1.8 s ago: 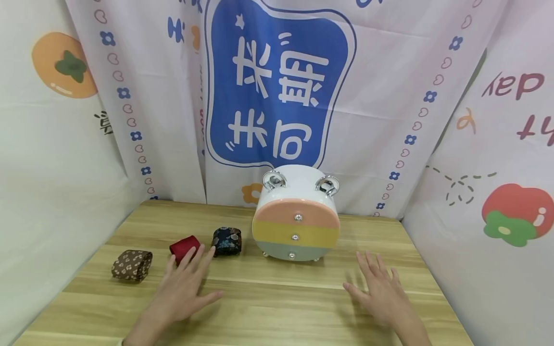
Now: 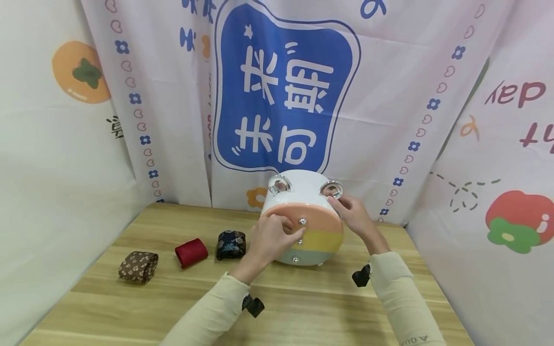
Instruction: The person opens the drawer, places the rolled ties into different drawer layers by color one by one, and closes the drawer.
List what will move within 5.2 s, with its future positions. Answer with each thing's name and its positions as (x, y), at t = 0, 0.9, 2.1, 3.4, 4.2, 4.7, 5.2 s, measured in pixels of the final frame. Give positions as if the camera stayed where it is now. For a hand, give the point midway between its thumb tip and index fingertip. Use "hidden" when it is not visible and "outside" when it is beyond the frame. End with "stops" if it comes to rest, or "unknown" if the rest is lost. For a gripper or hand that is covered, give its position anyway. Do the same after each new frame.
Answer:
peach-pink drawer: (303, 218) (304, 217) (302, 229) (303, 237) stops
left hand: (293, 231) (296, 229) (296, 244) (298, 256) (299, 263) (275, 275) (216, 263)

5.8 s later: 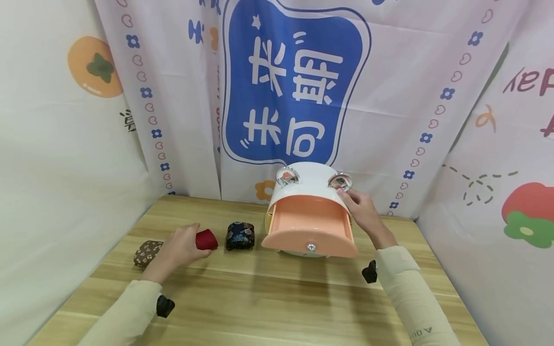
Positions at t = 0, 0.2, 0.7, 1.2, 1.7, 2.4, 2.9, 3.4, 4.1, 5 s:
rolled red tie: (204, 240) (204, 240) (205, 240) (203, 240) (205, 233) (211, 224) (228, 213) (251, 204) (285, 200) (307, 214)
left hand: (198, 238) (197, 239) (195, 242) (195, 241) (197, 239) (205, 230) (222, 217) (244, 209) (277, 204) (298, 217)

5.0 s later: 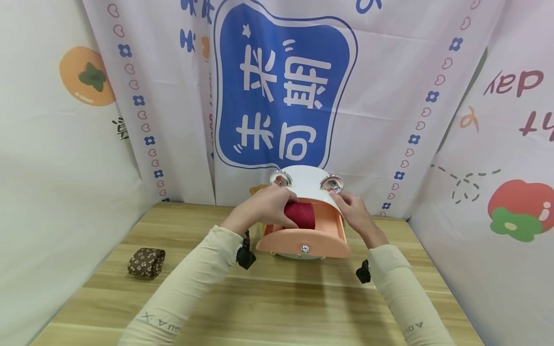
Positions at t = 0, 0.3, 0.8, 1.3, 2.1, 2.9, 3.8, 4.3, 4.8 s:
peach-pink drawer: (305, 236) (305, 236) (305, 236) (305, 236) (305, 236) (305, 236) (304, 232) (303, 225) (303, 219)
left hand: (291, 219) (292, 221) (293, 223) (279, 211) (269, 238) (296, 266) (295, 252) (292, 244) (292, 234)

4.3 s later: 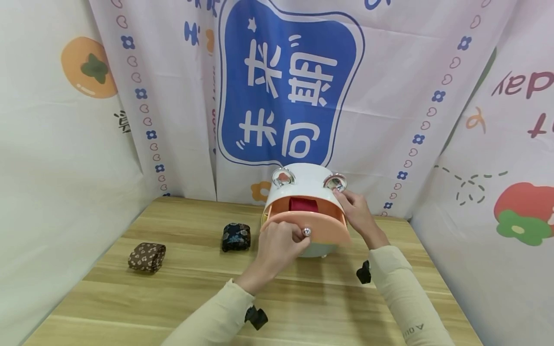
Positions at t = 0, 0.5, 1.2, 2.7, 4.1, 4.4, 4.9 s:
peach-pink drawer: (306, 224) (306, 218) (307, 212) stops
left hand: (294, 242) (294, 232) (294, 226) (294, 243) (295, 242) (295, 242) (296, 246)

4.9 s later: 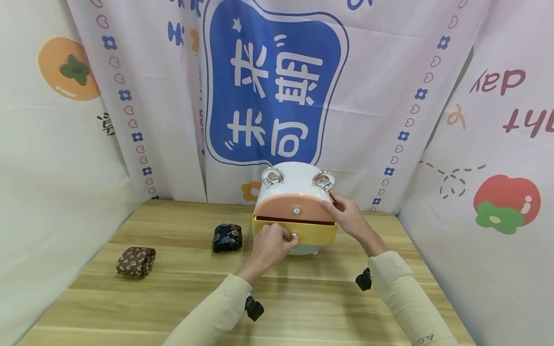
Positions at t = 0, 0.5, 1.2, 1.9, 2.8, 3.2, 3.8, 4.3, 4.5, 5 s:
yellow drawer: (296, 233) (295, 237) (295, 243) (295, 250) stops
left hand: (286, 245) (285, 254) (288, 265) (288, 277) (289, 280) (279, 286) (218, 286) (160, 257) (144, 254) (127, 259)

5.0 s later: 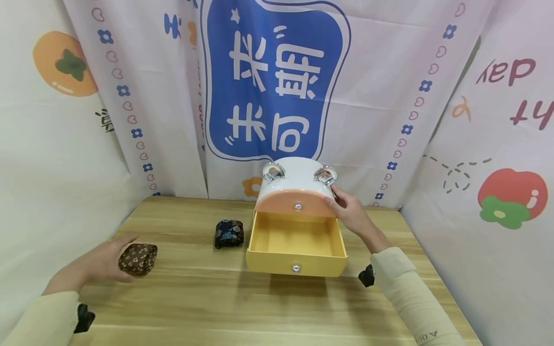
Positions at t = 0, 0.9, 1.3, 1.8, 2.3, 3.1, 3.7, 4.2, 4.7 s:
rolled brown floral tie: (138, 259) (139, 256) (139, 256) (146, 252) (162, 239) (202, 220) (230, 209) (257, 213) (275, 220)
left hand: (129, 256) (135, 257) (137, 257) (141, 255) (160, 243) (197, 225) (225, 214) (249, 218) (266, 223)

